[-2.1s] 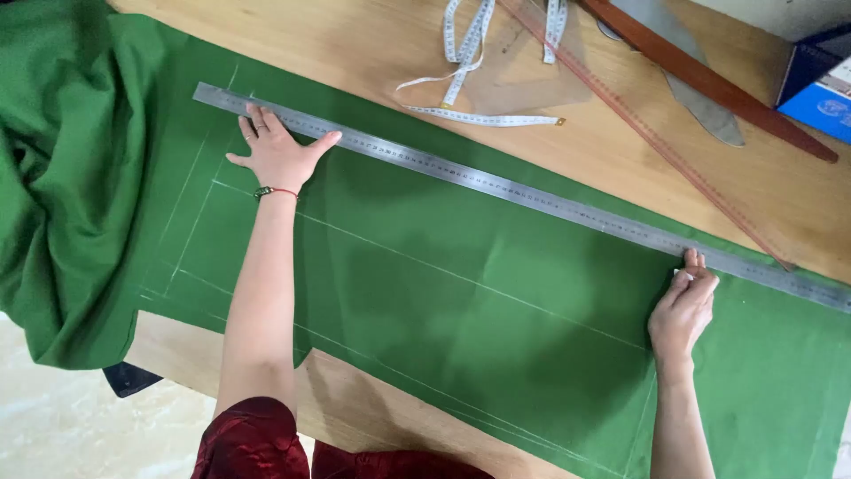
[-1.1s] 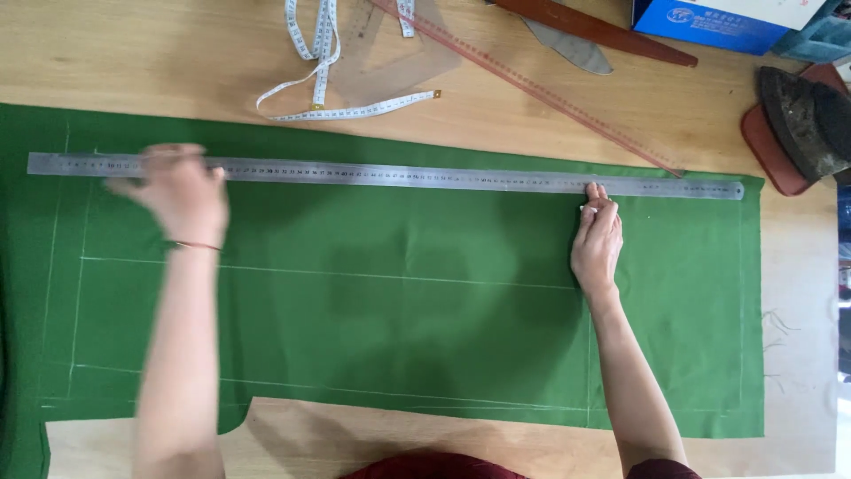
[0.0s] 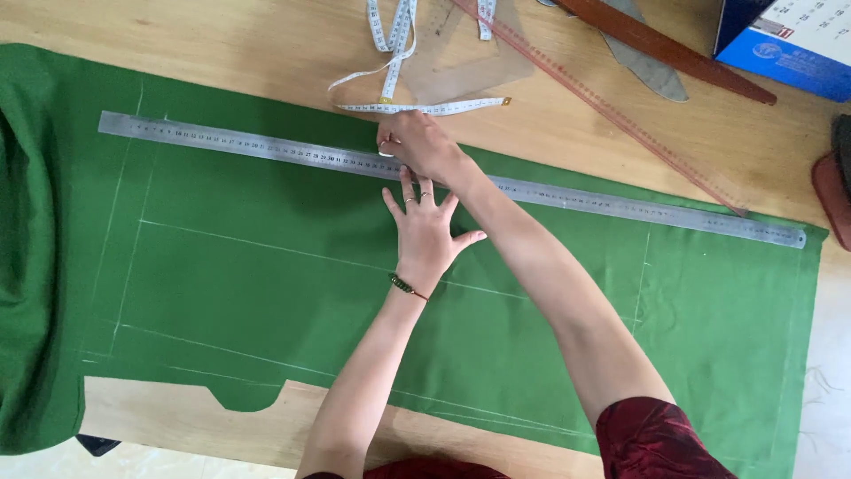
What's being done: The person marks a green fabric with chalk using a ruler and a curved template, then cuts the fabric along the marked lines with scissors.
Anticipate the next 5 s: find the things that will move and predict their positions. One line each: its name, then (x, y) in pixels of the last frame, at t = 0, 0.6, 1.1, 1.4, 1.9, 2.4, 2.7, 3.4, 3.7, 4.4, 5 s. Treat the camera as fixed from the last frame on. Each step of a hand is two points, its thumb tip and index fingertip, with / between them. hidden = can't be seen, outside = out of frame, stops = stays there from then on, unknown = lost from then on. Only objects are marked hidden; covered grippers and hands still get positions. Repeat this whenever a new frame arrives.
long steel ruler: (465, 182) (453, 182) (458, 183) (468, 161) (468, 105) (467, 111) (469, 102) (467, 95) (466, 69) (467, 107) (467, 107)
clear plastic ruler with red markings: (592, 101) (592, 101) (576, 103) (578, 99) (576, 97) (580, 87) (581, 93) (650, 39) (703, 56) (588, 477) outside
white tailor's chalk: (386, 153) (601, 191) (632, 156) (637, 156) hidden hidden hidden hidden hidden outside outside
left hand: (481, 237)/(457, 196) (479, 217)/(458, 186) (458, 194)/(442, 172) (472, 171)/(472, 153) (475, 117)/(488, 95) (474, 124)/(481, 102) (474, 114)/(480, 94) (461, 95)/(469, 80) (454, 83)/(451, 56) (539, 472)/(561, 433) outside
right hand: (383, 149)/(382, 145) (608, 191)/(605, 189) (631, 153)/(634, 142) (632, 151)/(632, 145) (649, 127)/(651, 134) (627, 134)/(644, 134) (628, 115)/(637, 121) (651, 46)/(659, 50) (682, 50)/(691, 54) outside outside

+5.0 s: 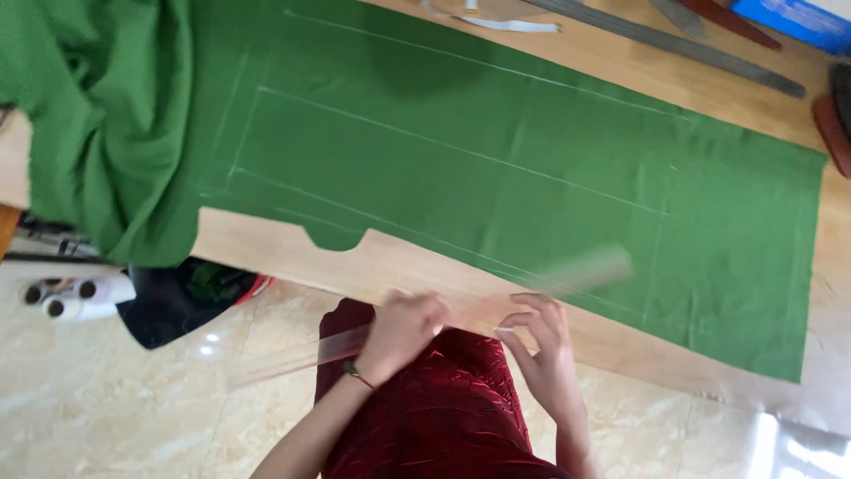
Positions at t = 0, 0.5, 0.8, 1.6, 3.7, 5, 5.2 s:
clear plastic ruler with red markings: (439, 319) (222, 213) (213, 190) (211, 190) (598, 217) (782, 362) (778, 358)
white tailor's chalk: (504, 330) (481, 292) (487, 287) (488, 282) (638, 349) hidden hidden
left hand: (440, 309)/(446, 321) (224, 187)/(217, 171) (227, 145)/(221, 128) (224, 145)/(215, 127) unknown
right hand: (498, 332)/(504, 329) (476, 295)/(481, 292) (483, 288)/(487, 286) (484, 283)/(491, 282) (640, 346)/(640, 346) (762, 426)/(756, 428) (772, 428)/(763, 429)

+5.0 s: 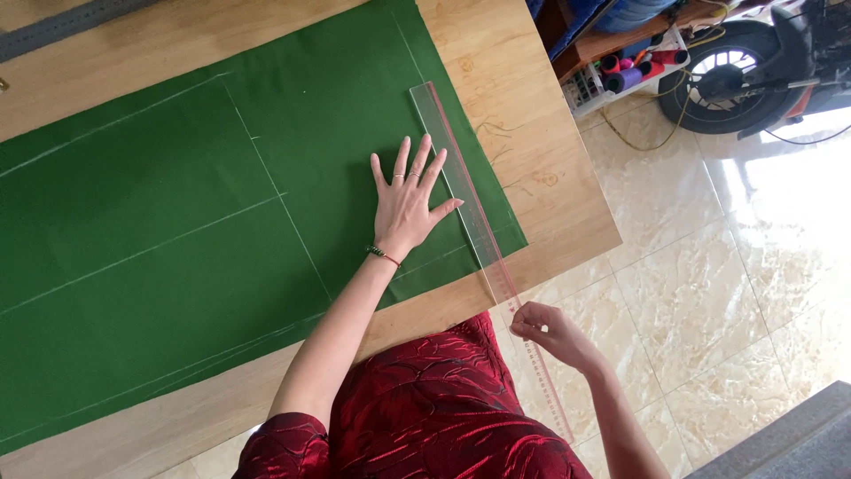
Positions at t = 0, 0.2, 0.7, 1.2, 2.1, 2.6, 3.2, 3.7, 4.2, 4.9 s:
clear plastic ruler with red markings: (492, 259) (489, 257) (492, 256) (490, 254) (499, 257) (514, 248) stops
white tailor's chalk: hidden hidden (540, 219) (560, 179) (569, 179) (566, 182) stops
left hand: (463, 200)/(444, 151) (463, 200)/(442, 154) (463, 198)/(443, 153) (463, 198)/(443, 154) (476, 200)/(455, 154) (489, 191)/(467, 145) stops
right hand: (511, 330)/(512, 331) (522, 324)/(519, 326) (541, 220)/(542, 217) (557, 182)/(569, 175) (567, 179)/(573, 181) (564, 181)/(568, 183) stops

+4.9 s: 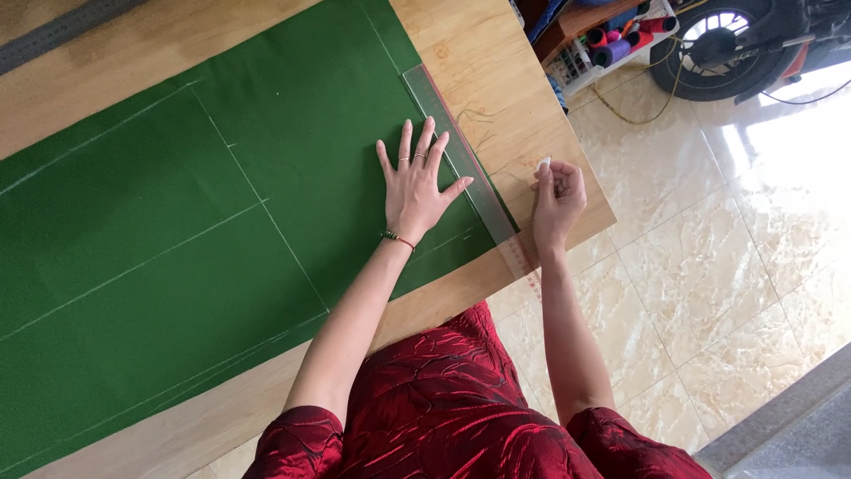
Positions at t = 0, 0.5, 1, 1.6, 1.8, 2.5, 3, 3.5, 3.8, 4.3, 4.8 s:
clear plastic ruler with red markings: (505, 237) (506, 239) (502, 231) (504, 232) (503, 233) (501, 234) (502, 232) (503, 232) (503, 231) (401, 258) (358, 336)
white tailor's chalk: (545, 162) (450, 86) (411, 74) (552, 151) (588, 192) (567, 193) (567, 193) (572, 225) (539, 277) (483, 309) (529, 205)
left hand: (471, 180)/(445, 136) (469, 157)/(439, 111) (472, 161)/(429, 95) (470, 163)/(431, 98) (471, 162)/(430, 98) (469, 159)/(432, 99) (469, 158)/(431, 97) (469, 157)/(431, 97) (469, 159)/(430, 98) (343, 227)/(330, 206) (283, 376)/(291, 369)
right hand: (544, 164)/(548, 166) (445, 89)/(449, 87) (428, 64)/(426, 71) (555, 149)/(555, 156) (592, 190)/(591, 192) (574, 196)/(570, 199) (572, 196)/(570, 200) (576, 222)/(573, 231) (545, 275)/(544, 279) (484, 310)/(486, 307) (528, 204)/(527, 206)

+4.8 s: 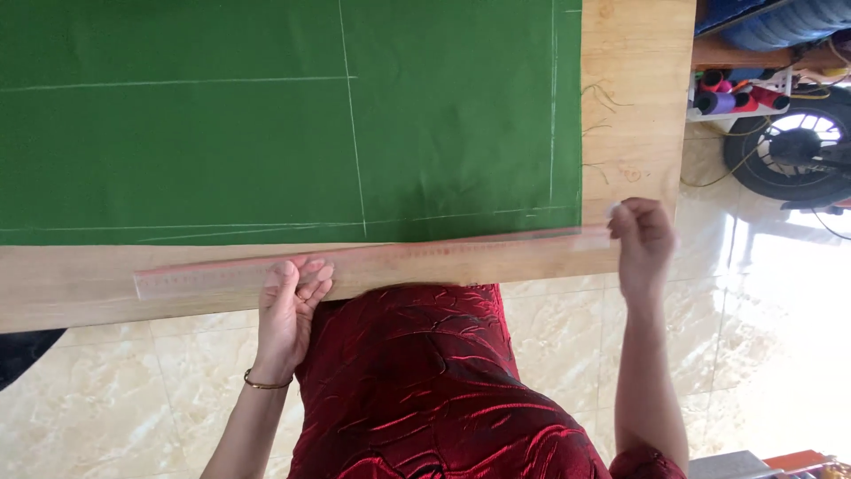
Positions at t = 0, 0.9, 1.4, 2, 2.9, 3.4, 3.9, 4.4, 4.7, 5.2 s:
clear plastic ruler with red markings: (386, 259) (367, 244) (356, 244) (383, 238) (325, 239) (334, 233) (332, 251) (265, 265) (236, 280) (212, 275)
white tailor's chalk: (614, 210) (588, 209) (567, 212) (473, 218) (422, 219) (376, 219) (248, 243) (304, 265) (257, 292) (246, 284)
left hand: (292, 265)/(301, 261) (276, 254)/(277, 256) (274, 256)/(268, 251) (275, 247)/(268, 243) (211, 246)/(199, 247) (223, 240)/(212, 240) (221, 255)/(226, 252) (142, 279)/(160, 271) (166, 286)/(197, 278) (95, 292)/(136, 278)
right hand: (614, 209)/(612, 211) (590, 212)/(594, 214) (574, 213)/(570, 216) (478, 223)/(481, 223) (428, 222)/(431, 220) (380, 224)/(384, 222) (255, 250)/(260, 243) (306, 270)/(314, 264) (260, 295)/(271, 289) (247, 287)/(262, 283)

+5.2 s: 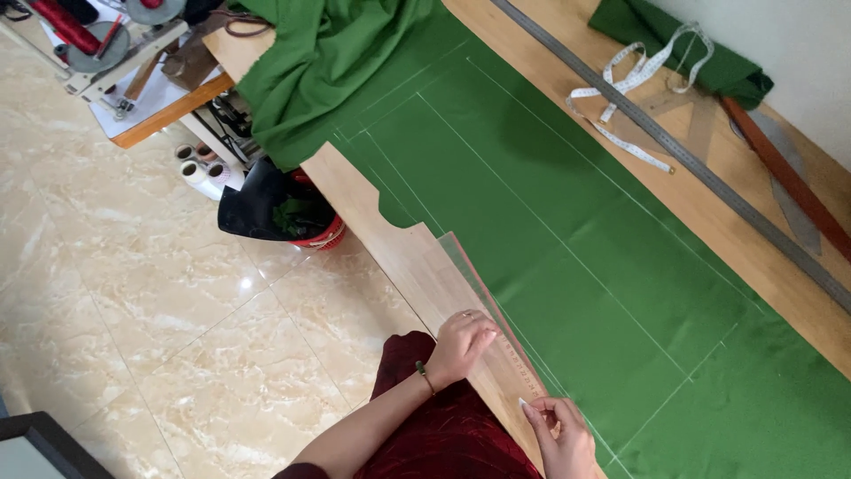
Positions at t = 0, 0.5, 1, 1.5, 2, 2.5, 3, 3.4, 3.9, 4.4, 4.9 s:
clear plastic ruler with red markings: (532, 383) (530, 372) (525, 374) (543, 400) outside (660, 464) (790, 439) (811, 436) (756, 395) (767, 406) (769, 412)
white tailor's chalk: (523, 402) (522, 395) (516, 400) (530, 426) outside outside outside outside outside outside outside
left hand: (491, 328)/(497, 337) (498, 325)/(500, 330) (500, 327)/(500, 333) (517, 345)/(523, 344) (599, 413)/(602, 418) (630, 383)/(632, 389) (723, 398)/(731, 364) (724, 393)/(731, 357) (707, 387)/(709, 347) (719, 396)/(720, 358) (725, 389)/(728, 356)
right hand: (526, 406)/(530, 412) (525, 399)/(528, 403) (520, 407)/(523, 408) (532, 431)/(536, 434) outside outside outside outside outside outside outside

